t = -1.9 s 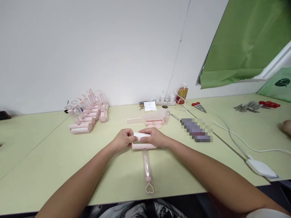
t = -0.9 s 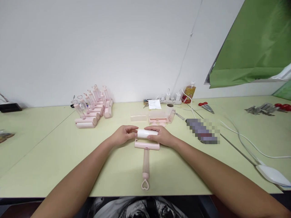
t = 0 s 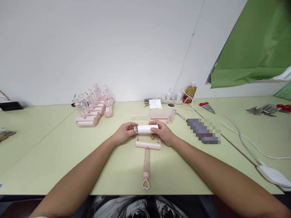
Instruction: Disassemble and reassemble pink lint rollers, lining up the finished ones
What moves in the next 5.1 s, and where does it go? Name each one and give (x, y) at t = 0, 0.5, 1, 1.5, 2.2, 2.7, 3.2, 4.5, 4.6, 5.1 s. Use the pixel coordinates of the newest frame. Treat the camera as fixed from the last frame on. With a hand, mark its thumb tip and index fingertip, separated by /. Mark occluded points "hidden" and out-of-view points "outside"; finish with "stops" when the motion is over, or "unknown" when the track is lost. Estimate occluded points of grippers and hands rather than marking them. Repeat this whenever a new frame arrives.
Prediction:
white lint roll: (148, 129) (148, 126) (146, 125) (145, 128) (140, 123) (121, 120) (120, 117) (124, 112) stops
round pink end cap: hidden hidden hidden (155, 132) (153, 130) (152, 133) (151, 134) (149, 134) (148, 135) (145, 134)
left hand: (138, 132)/(139, 127) (132, 133)/(135, 130) (136, 127)/(136, 122) (137, 126)/(137, 129) (132, 121)/(131, 125) (120, 115)/(121, 115) (120, 118)/(119, 114) (138, 131)/(137, 130) (139, 132)/(137, 131) (139, 129)/(139, 128)
right hand: (150, 129)/(149, 125) (154, 126)/(150, 122) (155, 128)/(149, 122) (155, 133)/(146, 124) (155, 130)/(149, 123) (151, 134)/(148, 125) (150, 135)/(147, 128) (147, 135)/(148, 132) (147, 135)/(148, 131) (147, 132)/(148, 130)

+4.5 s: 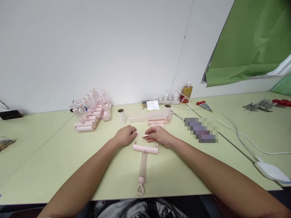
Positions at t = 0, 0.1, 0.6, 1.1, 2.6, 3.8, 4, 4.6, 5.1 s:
pink roller frame: (145, 149) (145, 149) (145, 149) (150, 153) (141, 134) (140, 122) (138, 122) stops
clear handle tube: (143, 165) (143, 165) (143, 165) (144, 170) (146, 135) (142, 145) (142, 142) (140, 137) (141, 139)
pink heart handle cap: (141, 187) (141, 187) (141, 187) (141, 193) hidden hidden hidden hidden hidden
round pink end cap: (146, 136) (146, 136) (142, 136) (142, 136) (142, 136) (142, 136) (142, 136) (142, 129) (142, 130)
left hand: (137, 133)/(136, 133) (138, 134)/(136, 134) (137, 131)/(138, 130) (149, 153)/(143, 153) (142, 131)/(142, 131) (137, 123)/(137, 123) (136, 130)/(136, 132) (133, 132)/(135, 135) (128, 122)/(128, 121)
right hand: (146, 137)/(147, 133) (146, 136)/(147, 133) (145, 133)/(146, 131) (148, 135)/(146, 135) (148, 138)/(150, 138) (147, 148)/(146, 148) (148, 145)/(148, 146) (145, 141)/(144, 140) (146, 143)/(143, 141)

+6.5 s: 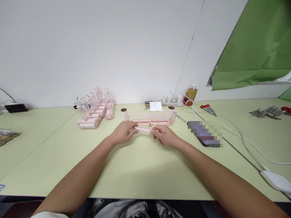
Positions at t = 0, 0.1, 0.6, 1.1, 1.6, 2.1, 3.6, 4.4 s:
clear handle tube: (143, 129) (144, 132) (146, 138) (140, 129) (134, 135) (143, 130) (126, 119) (126, 119)
pink heart handle cap: (153, 131) (153, 131) (150, 136) (154, 129) (146, 143) (151, 129) (148, 139) (122, 124)
left hand: (138, 131)/(138, 130) (139, 133)/(138, 132) (148, 141)/(146, 139) (143, 130)/(143, 129) (136, 120)/(135, 119) (144, 132)/(143, 128) (145, 137)/(143, 137) (124, 124)/(121, 126)
right hand: (150, 131)/(152, 137) (150, 130)/(155, 138) (148, 132)/(153, 142) (154, 126)/(157, 136) (146, 140)/(146, 148) (154, 127)/(151, 134) (146, 140)/(154, 144) (147, 142)/(147, 145)

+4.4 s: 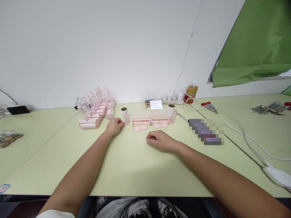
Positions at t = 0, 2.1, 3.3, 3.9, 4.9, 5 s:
pink roller frame with heart handle: (110, 113) (115, 104) (134, 125) (125, 123) (159, 122) (159, 122)
white lint roll: hidden hidden (142, 124) (134, 123) (167, 122) (167, 122)
translucent roller cover: hidden hidden (154, 125) (141, 138) (139, 140) (142, 138)
left hand: (125, 123)/(122, 125) (115, 101)/(112, 103) (132, 123)/(133, 124) (125, 117)/(125, 120) (139, 145)/(142, 135) (142, 143)/(145, 132)
right hand: (148, 141)/(149, 143) (149, 141)/(148, 143) (153, 124)/(151, 122) (147, 140)/(143, 130) (162, 120)/(161, 115) (162, 120)/(161, 115)

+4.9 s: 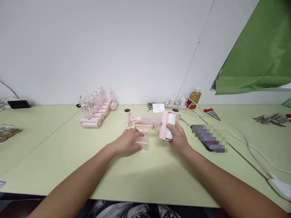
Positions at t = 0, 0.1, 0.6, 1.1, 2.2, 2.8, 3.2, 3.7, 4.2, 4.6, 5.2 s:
pink roller frame with heart handle: (164, 125) (164, 126) (155, 139) (156, 154) (153, 157) (151, 158) (148, 164) stops
white lint roll: (171, 126) (171, 126) (159, 135) (155, 145) (152, 146) (150, 143) (151, 142) (153, 144) stops
translucent roller cover: (142, 143) (144, 141) (147, 133) stops
round pink end cap: hidden hidden hidden hidden hidden hidden (142, 139) (144, 141) (143, 146) (143, 146) (142, 143)
left hand: (141, 148)/(145, 138) (144, 146)/(148, 135) (131, 122)/(132, 120) (149, 149)/(146, 140) (148, 151)/(141, 143) (146, 149)/(139, 143) (137, 156)/(136, 151) (144, 145)/(146, 139) (141, 150)/(145, 144) (142, 150)/(145, 145) (138, 147)/(145, 142)
right hand: (166, 123)/(165, 119) (166, 123)/(165, 119) (155, 137)/(151, 132) (155, 151)/(148, 146) (149, 153)/(140, 145) (146, 148)/(141, 141) (147, 148)/(143, 136) (149, 150)/(143, 136) (150, 155)/(142, 142) (150, 154)/(142, 143) (149, 152)/(143, 140)

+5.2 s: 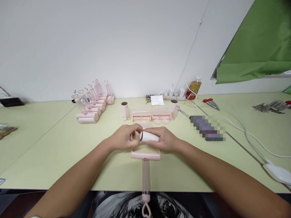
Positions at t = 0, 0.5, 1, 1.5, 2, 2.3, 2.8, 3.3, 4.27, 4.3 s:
white lint roll: (150, 137) (150, 135) (150, 136) (150, 134) (154, 127) (153, 128) (153, 128) (152, 135) (145, 124) (145, 124)
round pink end cap: (140, 136) (140, 133) (140, 134) (138, 133) (137, 137) (136, 139) (134, 143) stops
left hand: (136, 140)/(143, 135) (138, 139)/(144, 131) (138, 139)/(141, 133) (139, 139)/(138, 132) (126, 138)/(122, 139) (125, 133)/(122, 135) (132, 141)/(134, 144) (148, 137)/(140, 141) (137, 123)/(132, 127) (137, 123)/(131, 128)
right hand: (147, 144)/(141, 133) (147, 140)/(142, 131) (147, 141)/(142, 132) (148, 139)/(143, 132) (150, 130)/(148, 123) (150, 131)/(148, 123) (150, 132)/(147, 123) (149, 135)/(143, 130) (155, 130)/(147, 121) (155, 130)/(147, 121)

